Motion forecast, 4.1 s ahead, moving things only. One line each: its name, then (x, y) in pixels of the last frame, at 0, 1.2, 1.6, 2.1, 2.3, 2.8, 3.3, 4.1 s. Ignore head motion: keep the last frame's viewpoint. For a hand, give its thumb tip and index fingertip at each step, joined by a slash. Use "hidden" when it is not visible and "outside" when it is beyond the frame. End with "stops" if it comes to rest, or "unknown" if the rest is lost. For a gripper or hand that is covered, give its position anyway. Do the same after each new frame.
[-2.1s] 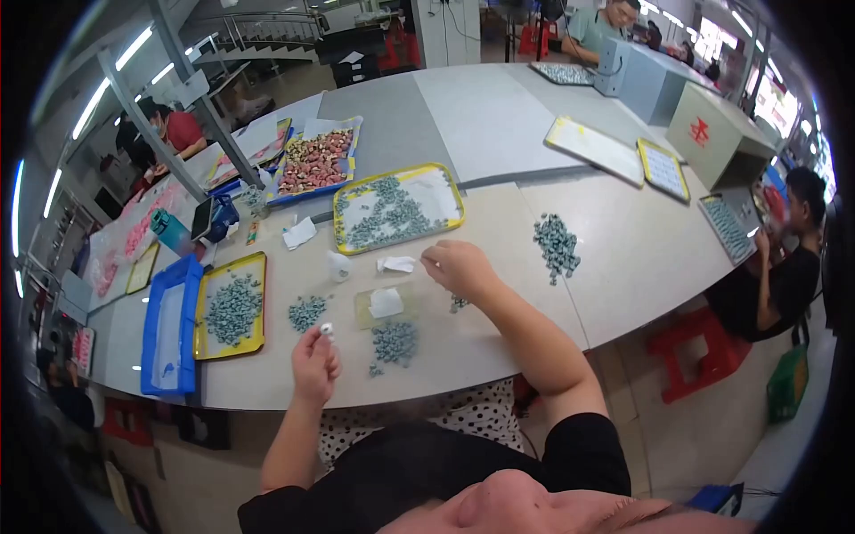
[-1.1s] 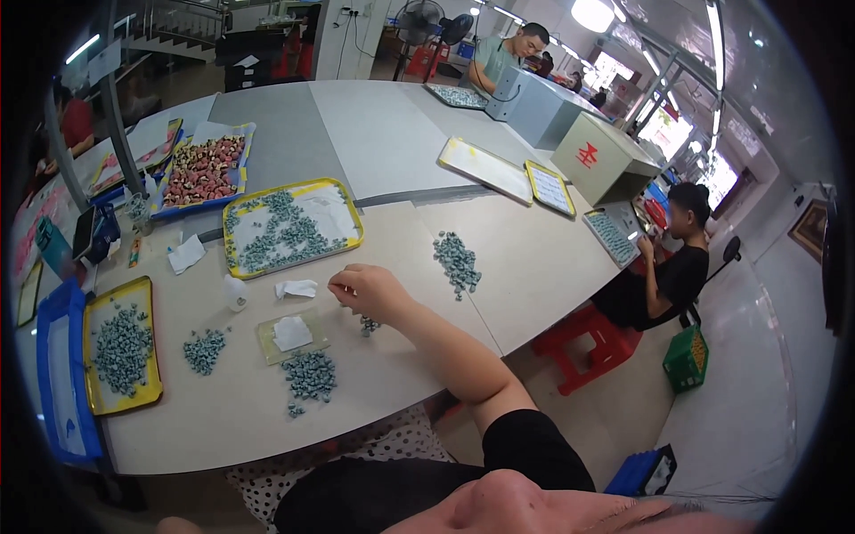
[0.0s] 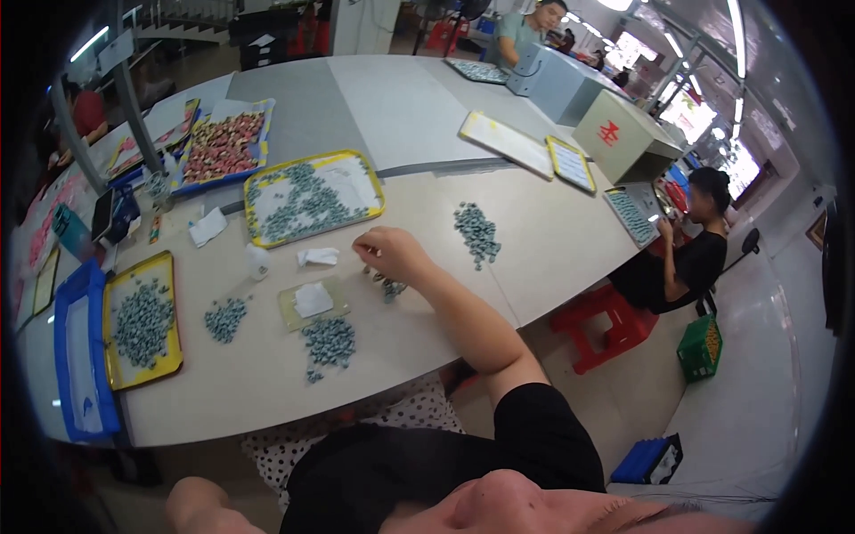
handful of small teal parts: hidden hidden (217, 306) (227, 306) (231, 306) stops
left hand: outside (225, 285)/(232, 284) (217, 284)/(227, 282) (219, 289)/(227, 287) (226, 290)/(234, 284) (239, 284)/(246, 285) (240, 284)/(248, 280) (239, 282)/(241, 284)
right hand: (361, 249)/(362, 246) (281, 274)/(280, 269) (275, 284)/(273, 279) (282, 284)/(278, 279) (288, 283)/(286, 278) (291, 279)/(286, 273) (297, 277)/(286, 269) (278, 285)/(265, 275)

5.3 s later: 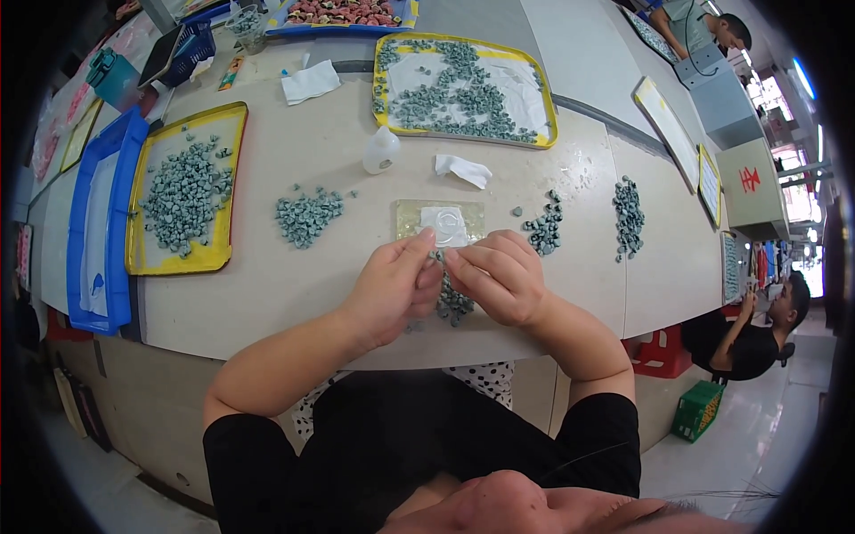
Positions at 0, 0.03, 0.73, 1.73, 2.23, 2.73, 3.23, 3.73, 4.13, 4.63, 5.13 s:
handful of small teal parts: hidden hidden hidden (420, 261) (403, 249) (386, 236) (382, 233) (385, 237) (388, 240) hidden hidden
small teal plastic part: (517, 211) (517, 211) (517, 211) (517, 215) (497, 216) (474, 218) (473, 212) (452, 216) (458, 220) (443, 236) (430, 243)
left hand: (428, 231)/(428, 262) (427, 230)/(427, 261) (416, 241)/(418, 266) (421, 229)/(433, 250) (428, 231)/(443, 236) (414, 220)/(431, 214) (408, 213)/(418, 215) (410, 217)/(423, 211) (416, 223)/(421, 219) (420, 227)/(424, 248) (421, 232)/(426, 256)
right hand: (455, 265)/(455, 255) (454, 266)/(454, 255) (436, 272)/(437, 266) (523, 215)/(527, 207) (491, 232)/(481, 219) (492, 231)/(482, 216) (487, 227)/(483, 214) (476, 240)/(461, 221) (469, 231)/(469, 218) (456, 245)/(461, 239) (444, 256)/(442, 245)

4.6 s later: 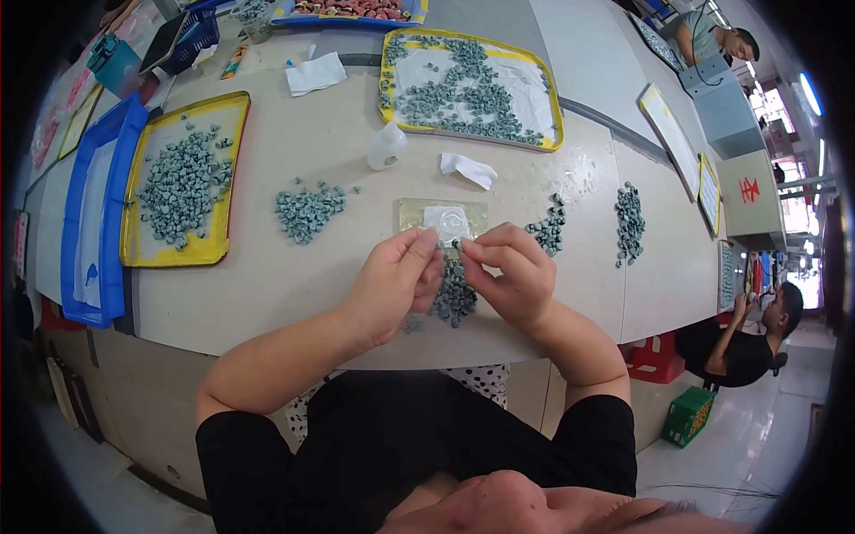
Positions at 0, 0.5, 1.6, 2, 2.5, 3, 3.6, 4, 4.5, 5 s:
small teal plastic part: hidden hidden hidden hidden hidden (520, 208) (493, 218) (472, 223) (462, 227) (438, 241)
left hand: (432, 234)/(434, 256) (432, 239)/(437, 263) (439, 250)/(432, 263) (392, 218)/(397, 223) (397, 206)/(407, 196) (405, 203)/(427, 211) (413, 204)/(427, 198) (416, 208)/(421, 231) (424, 219)/(423, 247) (428, 227)/(429, 253)
right hand: (467, 253)/(473, 248) (455, 264)/(454, 254) (459, 259)/(456, 241) (478, 263)/(456, 257) (568, 201)/(571, 191) (527, 212)/(530, 203) (501, 235)/(498, 222) (493, 246)/(485, 227) (474, 249)/(475, 225) (453, 257)/(452, 245)

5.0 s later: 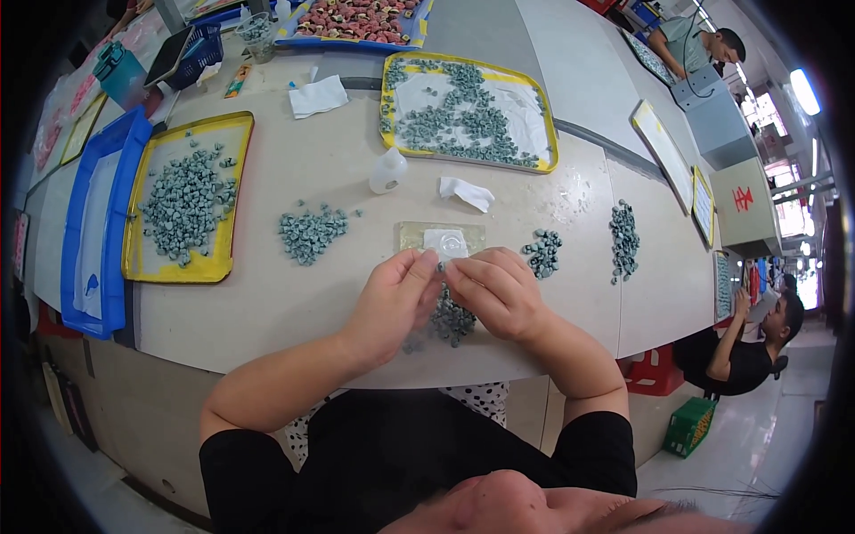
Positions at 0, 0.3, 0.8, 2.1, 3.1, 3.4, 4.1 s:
small teal plastic part: hidden hidden hidden hidden (465, 245) (463, 248) (459, 273)
left hand: (432, 254)/(433, 278) (430, 258)/(430, 281) (435, 269)/(425, 280) (443, 251)/(455, 255) (427, 244)/(432, 274) (430, 249)/(439, 272) (446, 267)/(451, 291)
right hand: (455, 281)/(456, 271) (450, 283)/(450, 277) (445, 283)/(452, 277) (498, 247)/(493, 235) (486, 267)/(473, 247) (476, 266)/(470, 250) (464, 279)/(469, 274)

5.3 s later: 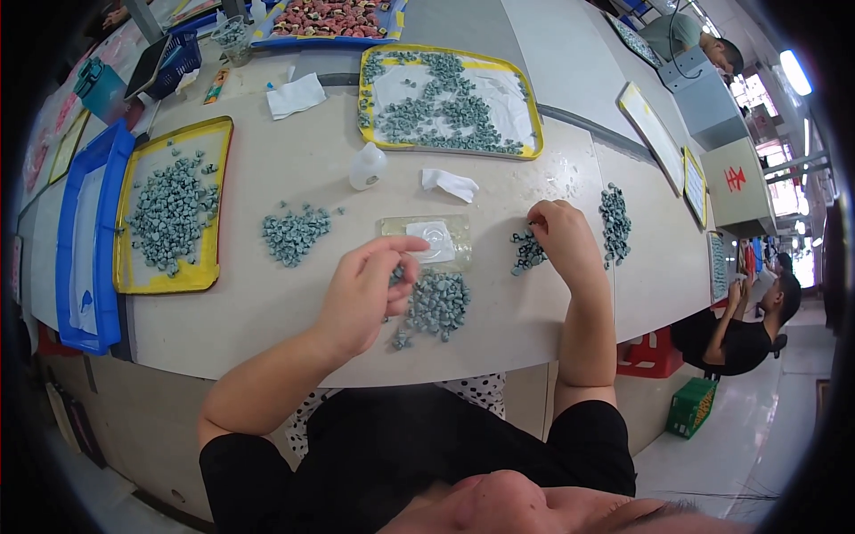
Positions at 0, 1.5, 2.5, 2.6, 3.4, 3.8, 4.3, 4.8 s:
handful of small teal parts: (397, 275) (370, 254) hidden hidden hidden (375, 276) (371, 261) (368, 245)
small teal plastic part: hidden (433, 238) (414, 267) (413, 266) hidden hidden hidden hidden
left hand: (396, 254)/(421, 249) (398, 237)/(409, 239) (405, 248)/(395, 283) (402, 249)/(394, 283) (387, 250)/(381, 279) (402, 253)/(394, 283) (416, 261)/(411, 287) (387, 230)/(397, 235)
right hand: (538, 226)/(535, 216) (461, 257)/(443, 239) (434, 283)/(430, 268) (432, 283)/(427, 268) (475, 219)/(470, 203) (492, 218)/(488, 208) (505, 221)/(500, 208) (503, 236)/(498, 225)

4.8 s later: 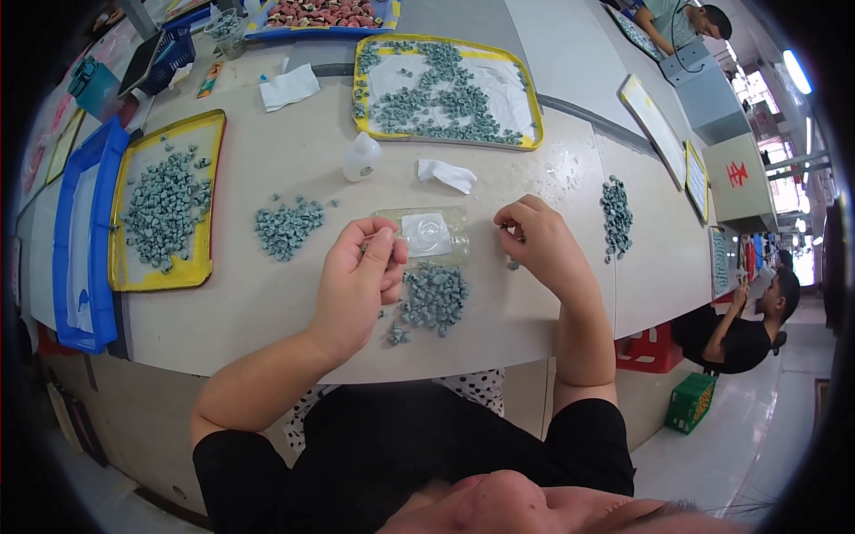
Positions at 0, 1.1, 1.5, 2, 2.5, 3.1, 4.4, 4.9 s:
small teal plastic part: hidden hidden (437, 232) (433, 233) (430, 248) (414, 262) hidden hidden
left hand: (385, 230)/(397, 236) (395, 230)/(412, 226) (397, 235)/(414, 242) (391, 235)/(401, 248) (397, 237)/(397, 281) (400, 247)/(403, 287) (393, 244)/(405, 249) (384, 232)/(395, 251)
right hand: (509, 234)/(504, 223) (475, 242)/(469, 229) (467, 250)/(449, 229) (453, 253)/(438, 234) (437, 254)/(441, 249) (431, 275)/(425, 266) (526, 208)/(519, 192) (464, 236)/(462, 223)

